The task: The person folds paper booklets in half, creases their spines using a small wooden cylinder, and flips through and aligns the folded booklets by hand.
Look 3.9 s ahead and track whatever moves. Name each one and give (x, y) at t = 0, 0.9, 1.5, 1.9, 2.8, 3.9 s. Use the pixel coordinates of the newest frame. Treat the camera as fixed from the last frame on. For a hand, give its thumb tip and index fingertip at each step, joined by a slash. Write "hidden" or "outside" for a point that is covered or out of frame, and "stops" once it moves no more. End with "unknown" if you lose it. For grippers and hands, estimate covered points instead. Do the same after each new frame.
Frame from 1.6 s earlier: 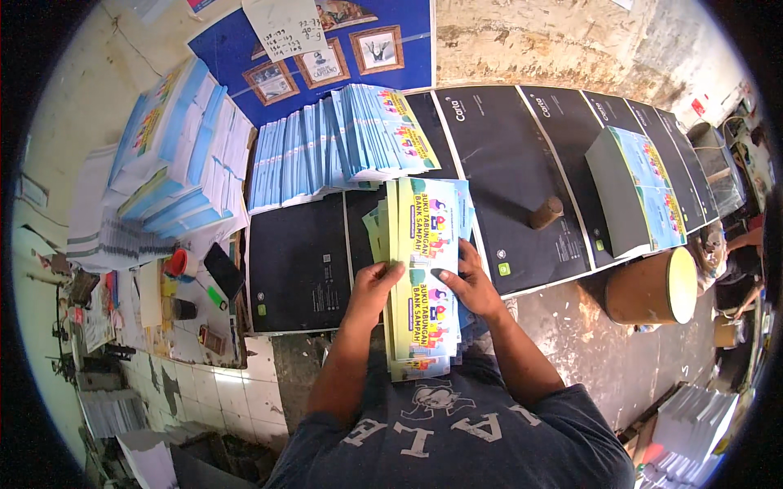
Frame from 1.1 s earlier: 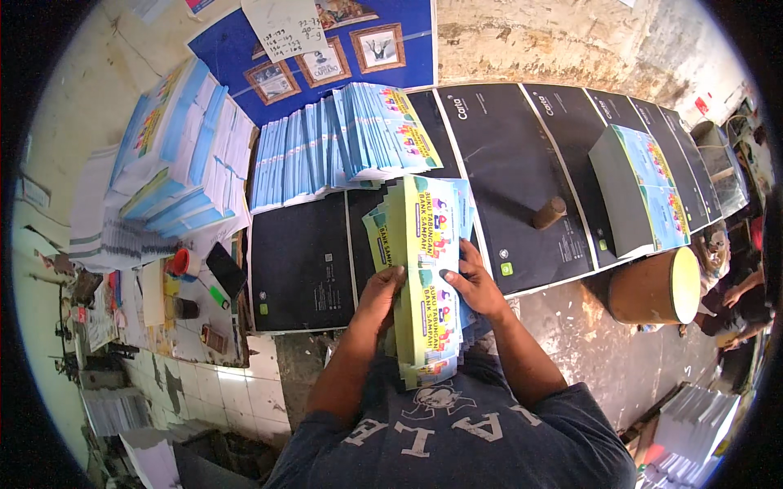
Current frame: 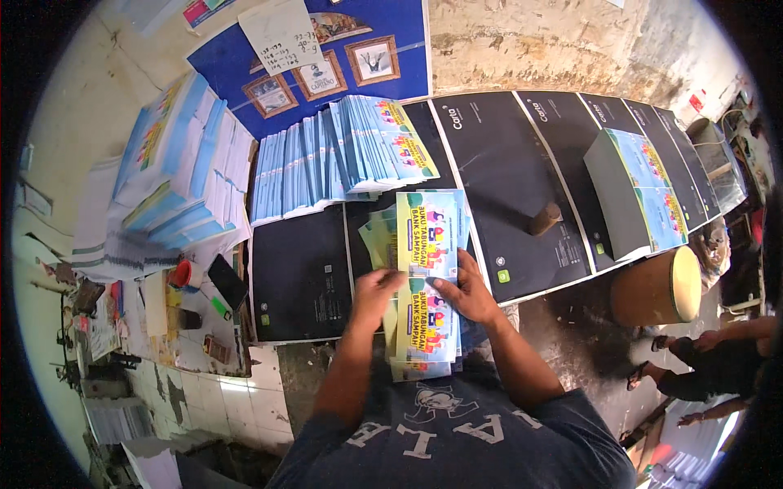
stack of folded blue and yellow booklets: (427, 281) (442, 273) (427, 277) (421, 284) (403, 282) (393, 276)
left hand: (400, 274)/(400, 274) (314, 261)/(310, 239) (392, 265)/(374, 238) (414, 271)/(396, 244) (399, 293)/(379, 260) (370, 312)/(359, 285)
right hand: (436, 284)/(434, 269) (464, 268)/(455, 254) (444, 284)/(438, 268) (442, 285)/(439, 268) (401, 245)/(434, 210) (405, 297)/(436, 283)

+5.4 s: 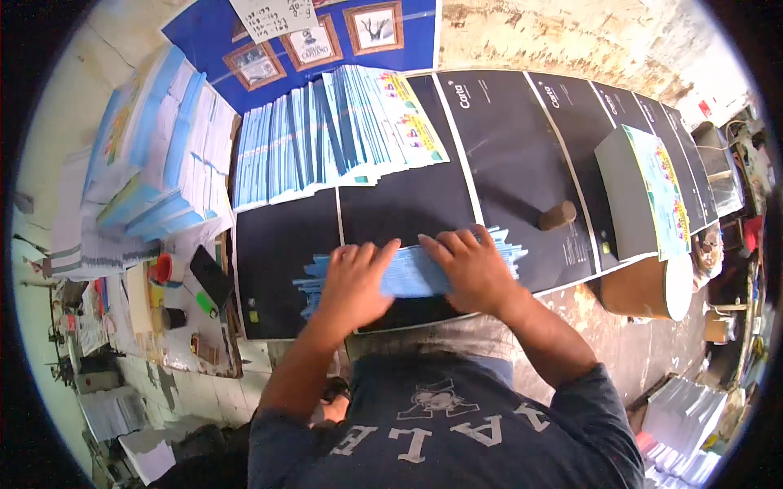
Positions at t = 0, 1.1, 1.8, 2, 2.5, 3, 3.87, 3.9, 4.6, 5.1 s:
stack of folded blue and yellow booklets: (412, 271) (409, 286) (396, 286) (411, 285) (415, 287) (395, 290) (397, 264) (399, 266) (422, 269) (425, 270)
left hand: (387, 293)/(394, 240) (395, 296)/(394, 271) (334, 302)/(326, 284) (330, 304)/(323, 290) (329, 303)/(321, 288) (342, 309)/(317, 267) (338, 301)/(330, 256) (329, 305)/(322, 263) (352, 304)/(327, 247) (354, 303)/(337, 278)
right hand: (451, 287)/(427, 235) (439, 295)/(425, 249) (435, 293)/(438, 274) (460, 287)/(456, 256) (491, 284)/(492, 259) (474, 287)/(436, 244) (448, 265)/(450, 238) (455, 265)/(456, 250) (485, 290)/(510, 235) (525, 276)/(529, 241)

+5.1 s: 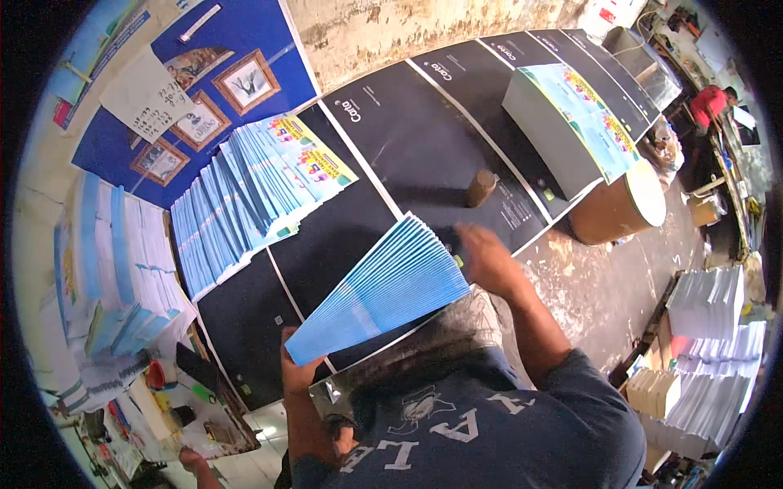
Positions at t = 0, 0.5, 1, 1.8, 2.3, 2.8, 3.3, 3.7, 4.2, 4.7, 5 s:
stack of folded blue and yellow booklets: (377, 291) (386, 293) (370, 298) (372, 299) (375, 300) (372, 284) (371, 296) (364, 300) stops
left hand: (324, 347)/(300, 330) (322, 347)/(314, 333) (322, 344)/(300, 324) (329, 353)/(303, 333) (339, 347)/(314, 329) (332, 317)/(313, 310) (321, 279)/(282, 266) (321, 281)/(288, 272) (319, 290)/(290, 276) (325, 290)/(293, 281) (309, 291)/(280, 276)
right hand: (470, 258)/(460, 224) (355, 339)/(334, 319) (442, 294)/(439, 234) (438, 294)/(443, 241) (448, 288)/(448, 253) (442, 274)/(440, 253) (451, 278)/(456, 239) (308, 315)/(277, 268) (342, 325)/(316, 281) (385, 305)/(382, 258) (389, 298)/(384, 256)

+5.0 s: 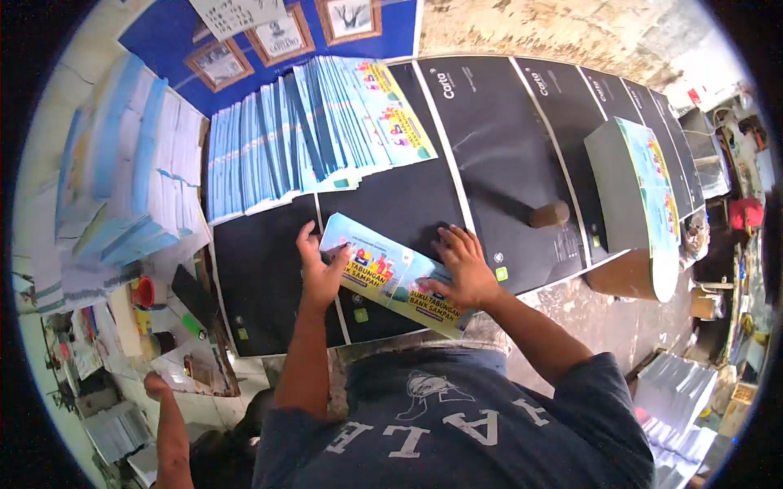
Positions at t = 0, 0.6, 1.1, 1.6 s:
stack of folded blue and yellow booklets: (398, 276) (416, 297) (421, 257) (392, 106)
left hand: (348, 249)/(320, 224) (404, 328)/(378, 262) (404, 285)/(390, 264) (398, 111)/(358, 92)
right hand: (428, 284)/(437, 240) (448, 294)/(435, 263) (511, 278)/(532, 237) (485, 276)/(494, 258)

